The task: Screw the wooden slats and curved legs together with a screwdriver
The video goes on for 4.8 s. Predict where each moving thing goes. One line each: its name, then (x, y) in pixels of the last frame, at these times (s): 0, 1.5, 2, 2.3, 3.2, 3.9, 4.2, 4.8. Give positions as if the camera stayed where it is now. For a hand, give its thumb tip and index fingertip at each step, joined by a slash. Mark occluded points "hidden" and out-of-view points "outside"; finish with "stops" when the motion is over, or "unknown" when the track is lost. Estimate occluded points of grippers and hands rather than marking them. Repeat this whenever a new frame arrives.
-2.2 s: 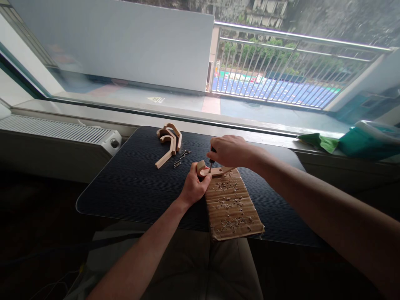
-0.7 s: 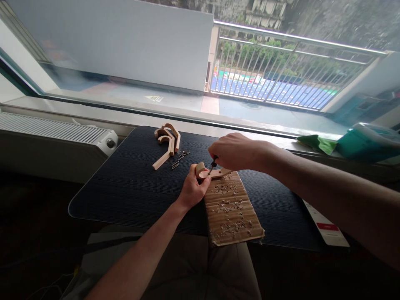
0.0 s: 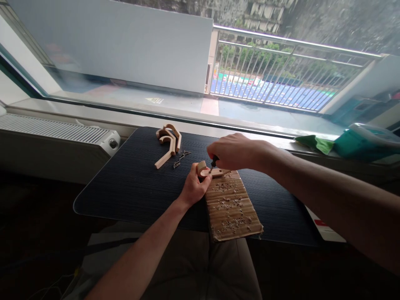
black-handled screwdriver: (214, 163) (217, 162) (217, 166) (212, 165) (221, 165) (248, 159) (249, 161) (253, 169)
punctured brown cardboard pad: (231, 206) (231, 206) (231, 206) (231, 206) (231, 206) (235, 209) (235, 209) (239, 212)
left hand: (211, 175)/(207, 170) (211, 175)/(207, 170) (211, 176)/(208, 170) (211, 175)/(206, 170) (211, 175)/(207, 170) (220, 191)/(205, 175) (220, 189)/(205, 176) (216, 182)/(204, 164)
right hand: (220, 162)/(216, 161) (220, 163)/(223, 163) (225, 163)/(221, 166) (217, 162)/(218, 164) (222, 167)/(230, 170) (243, 161)/(238, 162) (245, 165)/(240, 166) (247, 173)/(243, 169)

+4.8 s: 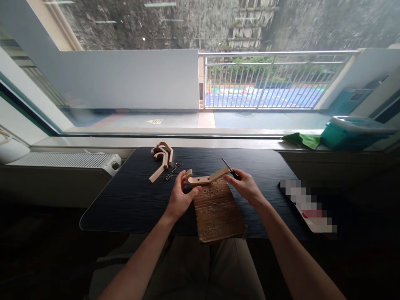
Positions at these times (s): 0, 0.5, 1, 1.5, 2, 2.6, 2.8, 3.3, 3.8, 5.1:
black-handled screwdriver: (232, 172) (235, 177) (232, 161) (254, 157) (243, 161) (221, 158) (221, 160) (220, 167) (213, 171) (224, 178)
curved wooden hook with two holes: (204, 180) (206, 179) (206, 164) (209, 169) (207, 162) (201, 150) (206, 162) (209, 171) (211, 182) (211, 186)
punctured brown cardboard pad: (219, 211) (218, 210) (208, 192) (207, 170) (204, 168) (192, 182) (187, 195) (183, 203) (180, 209) (180, 212)
small metal screw: (199, 180) (200, 179) (198, 163) (198, 164) (197, 164) (200, 159) (201, 157) (203, 163) (205, 172) (207, 176)
left hand: (199, 188)/(189, 173) (203, 184)/(193, 169) (199, 169)/(195, 155) (198, 170)/(198, 154) (196, 165)/(197, 149) (194, 153)/(195, 151) (198, 162)/(198, 159) (198, 169)/(199, 165) (202, 181)/(199, 176) (203, 181)/(198, 176)
right hand: (225, 175)/(225, 172) (225, 182)/(225, 181) (223, 171)/(222, 170) (241, 162)/(236, 158) (231, 164)/(232, 167) (228, 160)/(222, 154) (222, 163)/(216, 158) (223, 170)/(214, 166) (222, 176)/(218, 183) (228, 176)/(229, 185)

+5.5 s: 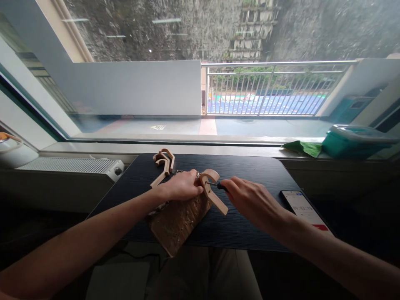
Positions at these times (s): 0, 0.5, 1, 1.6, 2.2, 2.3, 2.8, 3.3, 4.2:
black-handled screwdriver: (220, 186) (223, 185) (216, 186) (237, 178) (229, 178) (230, 178) (226, 174) (235, 182) (235, 183)
curved wooden hook with two holes: (211, 193) (211, 195) (210, 192) (198, 177) (205, 186) stops
punctured brown cardboard pad: (178, 219) (179, 222) (180, 220) (188, 215) (202, 223) (202, 222) (203, 218) stops
small metal screw: (206, 182) (206, 183) (205, 181) (191, 174) (198, 184) stops
left hand: (202, 187)/(197, 183) (201, 188)/(197, 183) (201, 187)/(196, 183) (193, 182)/(193, 181) (203, 193)/(200, 188) (203, 193)/(200, 188) (183, 188)/(182, 190) (167, 185)/(168, 188) (191, 178)/(193, 178)
right hand: (233, 192)/(226, 190) (225, 182)/(227, 191) (223, 190)/(224, 195) (231, 183)/(233, 189) (223, 182)/(223, 183) (223, 182)/(223, 183) (223, 176)/(222, 179) (231, 184)/(231, 186) (232, 185)/(230, 188)

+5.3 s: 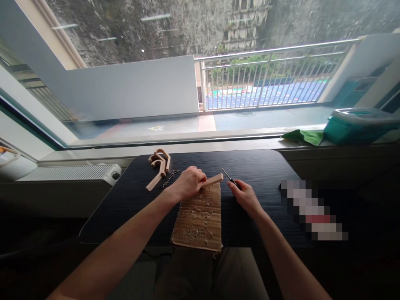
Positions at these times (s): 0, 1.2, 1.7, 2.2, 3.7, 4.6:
black-handled screwdriver: (231, 180) (210, 172) (205, 172) (198, 174) stops
right hand: (228, 182)/(228, 186) (213, 173)/(210, 174) (208, 171)/(207, 175) (201, 172)/(202, 176) (200, 170)/(201, 171) (200, 172)/(204, 172)

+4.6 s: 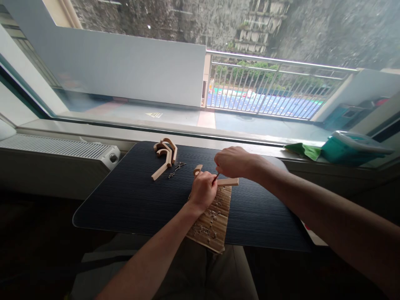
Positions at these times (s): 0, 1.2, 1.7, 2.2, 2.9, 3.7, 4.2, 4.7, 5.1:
black-handled screwdriver: (217, 173) (219, 171) (219, 173) (220, 172) (224, 171) (226, 175) (242, 165) (239, 163) (234, 159)
curved wooden hook with two holes: (220, 182) (218, 181) (219, 181) (219, 182) (215, 182) (212, 187) (207, 179) (206, 171) (206, 168)
punctured brown cardboard pad: (211, 217) (211, 217) (211, 217) (211, 217) (211, 217) (232, 223) (218, 211) (210, 205) (207, 200)
small metal screw: hidden hidden hidden hidden (208, 179) (206, 188) (200, 180) (200, 171) (200, 167)
small metal screw: hidden hidden hidden hidden (217, 182) (217, 186) (211, 179) (210, 172) (210, 169)
left hand: (214, 180)/(217, 182) (214, 180)/(216, 184) (215, 180)/(216, 184) (214, 181)/(218, 180) (197, 178)/(194, 164) (207, 190)/(201, 186) (199, 183)/(192, 172) (207, 183)/(200, 175) (207, 180)/(199, 169)
right hand: (220, 169)/(222, 170) (222, 174)/(221, 172) (223, 170)/(223, 171) (228, 170)/(223, 171) (232, 171)/(226, 173) (232, 175)/(228, 177) (244, 168)/(243, 169) (222, 164)/(222, 166) (222, 163)/(221, 166)

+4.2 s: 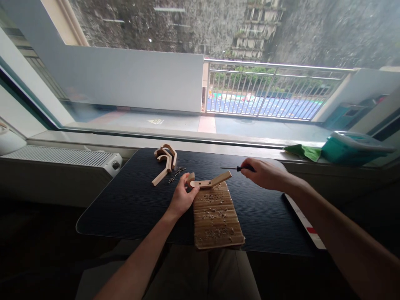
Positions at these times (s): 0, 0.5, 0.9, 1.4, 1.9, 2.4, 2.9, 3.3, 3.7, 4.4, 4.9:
black-handled screwdriver: (239, 168) (237, 167) (232, 163) (225, 158) (223, 156) (241, 145) (245, 163) (230, 163) (211, 164) (206, 170) (195, 171)
curved wooden hook with two holes: (206, 183) (204, 176) (204, 172) (203, 172) (203, 171) (211, 161) (211, 174) (196, 173) (184, 170) (183, 162) (184, 157)
punctured brown cardboard pad: (216, 215) (208, 209) (206, 204) (207, 204) (206, 204) (204, 205) (198, 204) stops
small metal screw: (199, 184) (198, 176) (199, 172) (198, 171) (197, 171) (205, 160) (204, 171) (191, 169) hidden hidden hidden
small metal screw: (209, 183) (208, 177) (208, 173) (208, 172) (207, 171) (216, 162) (214, 174) (201, 173) (189, 169) hidden hidden
left hand: (198, 187)/(192, 177) (206, 187)/(199, 179) (205, 184)/(198, 174) (206, 184)/(197, 175) (206, 184)/(197, 174) (206, 185)/(198, 174) (200, 179)/(201, 175) (191, 176)/(190, 174) (178, 171)/(177, 167) (182, 164)/(181, 160) (181, 160)/(186, 166)
right hand: (240, 171)/(240, 173) (220, 168)/(220, 170) (219, 167)/(219, 170) (219, 164)/(218, 168) (218, 164)/(218, 167) (230, 154)/(229, 157) (229, 168)/(229, 171) (216, 168)/(216, 171) (203, 167)/(203, 169) (203, 171)/(202, 164) (198, 163)/(196, 160)

